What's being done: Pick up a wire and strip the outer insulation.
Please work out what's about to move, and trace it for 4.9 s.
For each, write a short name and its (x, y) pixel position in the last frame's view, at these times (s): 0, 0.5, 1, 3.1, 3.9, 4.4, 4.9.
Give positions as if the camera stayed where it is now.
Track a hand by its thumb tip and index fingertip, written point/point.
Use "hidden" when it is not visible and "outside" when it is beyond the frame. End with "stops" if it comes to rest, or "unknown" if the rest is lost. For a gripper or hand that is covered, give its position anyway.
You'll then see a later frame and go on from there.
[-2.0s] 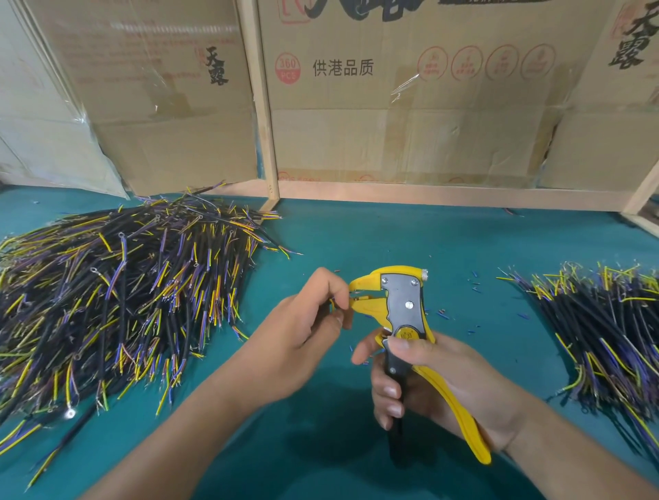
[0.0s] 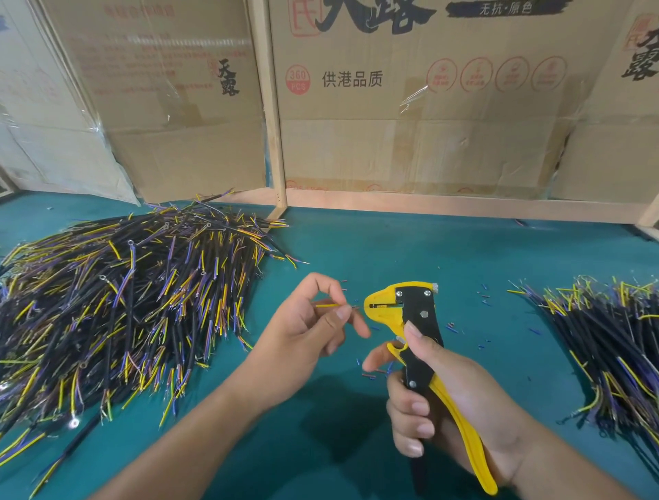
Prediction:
yellow and black wire stripper: hidden hidden (409, 367) (420, 353) (428, 346) (426, 350) (425, 355)
black cable with yellow and purple cores: (327, 307) (321, 307) (326, 310) (301, 389) (336, 324) hidden hidden
left hand: (345, 305)/(338, 305) (334, 310)/(327, 307) (339, 315)/(336, 301) (344, 363)/(333, 347) (336, 303)/(341, 313) unknown

